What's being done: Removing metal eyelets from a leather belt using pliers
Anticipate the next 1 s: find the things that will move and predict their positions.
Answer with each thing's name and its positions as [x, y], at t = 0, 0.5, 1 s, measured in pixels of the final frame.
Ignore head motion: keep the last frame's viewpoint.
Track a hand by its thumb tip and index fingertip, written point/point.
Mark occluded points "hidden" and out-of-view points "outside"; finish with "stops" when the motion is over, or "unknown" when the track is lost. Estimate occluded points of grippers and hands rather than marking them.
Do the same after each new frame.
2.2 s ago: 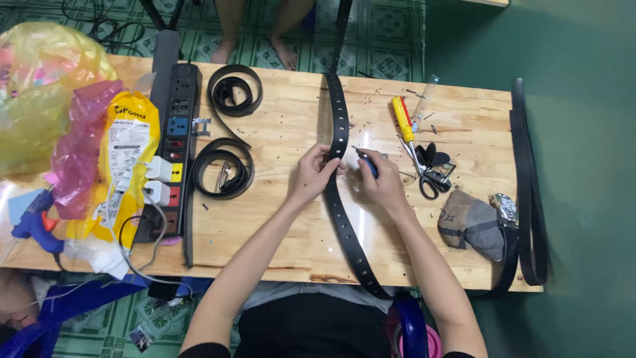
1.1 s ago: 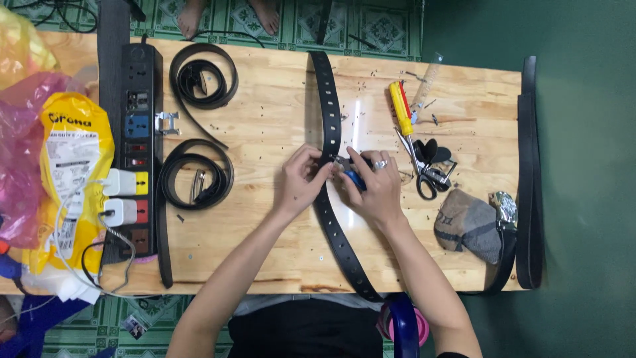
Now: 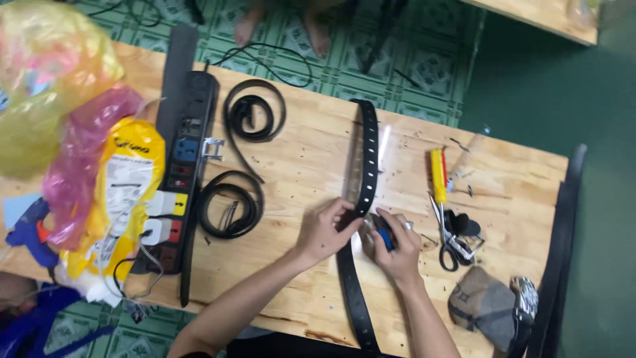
blue-handled pliers: [383, 233] [393, 232] [396, 233]
right hand: [370, 228]/[377, 208] [382, 229]/[388, 207] [388, 229]/[394, 206]

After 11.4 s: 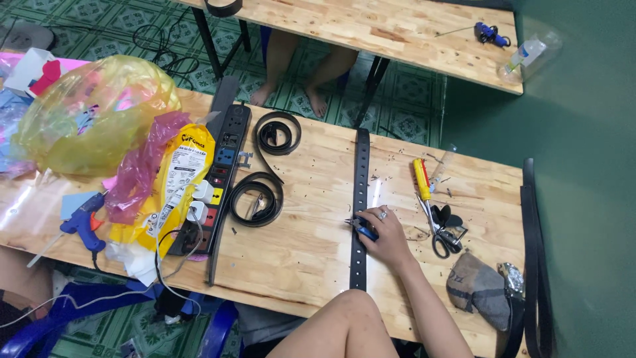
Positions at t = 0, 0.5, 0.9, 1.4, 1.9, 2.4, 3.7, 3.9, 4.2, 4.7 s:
blue-handled pliers: [363, 229] [362, 226] [362, 225] [363, 224] [366, 224] [391, 219] [403, 211] [404, 212] [392, 211] [392, 211]
small metal eyelet piece: hidden hidden hidden hidden hidden hidden hidden [377, 183] [361, 190] [368, 191]
right hand: [359, 230]/[356, 214] [360, 229]/[358, 213] [359, 227]/[358, 212] [360, 226]/[359, 211] [360, 228]/[360, 212] [386, 219]/[393, 204] [397, 211]/[401, 199] [393, 209]/[399, 196] [402, 211]/[384, 198] [372, 220]/[382, 200]

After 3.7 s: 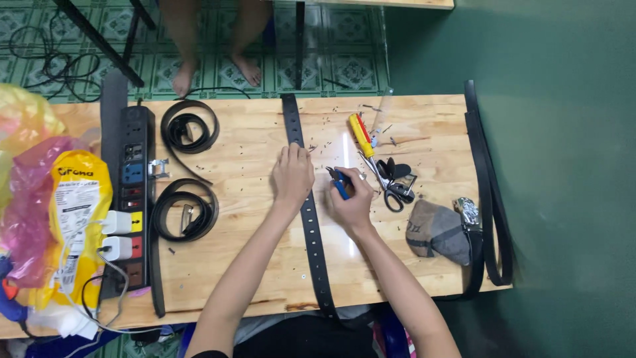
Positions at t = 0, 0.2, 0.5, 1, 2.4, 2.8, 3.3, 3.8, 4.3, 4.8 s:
blue-handled pliers: [340, 183] [339, 184] [326, 187] [327, 186] [322, 193] [320, 196] [319, 199] [320, 199] stops
small metal eyelet piece: hidden [308, 159] [292, 171] [300, 170] [309, 178] hidden hidden hidden hidden [307, 176]
left hand: [307, 159]/[306, 159] [304, 159]/[305, 158] [289, 167]/[288, 162] [304, 176]/[297, 163] [309, 180]/[309, 173] [306, 181]/[307, 174] [310, 180]/[308, 172] [305, 185]/[305, 174] [312, 183]/[310, 175] [305, 180]/[304, 171]
right hand: [333, 184]/[333, 170] [328, 184]/[330, 169] [336, 185]/[316, 174] [308, 202]/[315, 177] [314, 193]/[311, 173] [311, 196]/[309, 176] [309, 196]/[306, 179] [312, 196]/[306, 177] [311, 198]/[307, 181] [315, 197]/[311, 179]

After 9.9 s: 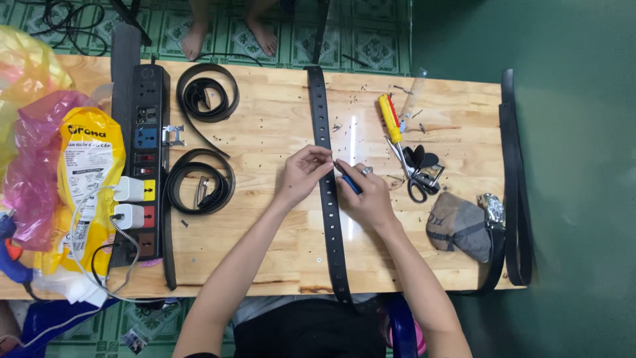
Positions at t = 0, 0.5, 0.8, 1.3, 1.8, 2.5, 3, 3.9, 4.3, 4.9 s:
left hand: [335, 164]/[332, 150] [327, 159]/[322, 149] [334, 164]/[328, 151] [334, 164]/[329, 152] [337, 169]/[330, 154] [332, 164]/[319, 154] [334, 166]/[321, 159] [332, 165]/[318, 164] [332, 162]/[327, 156] [333, 164]/[319, 160]

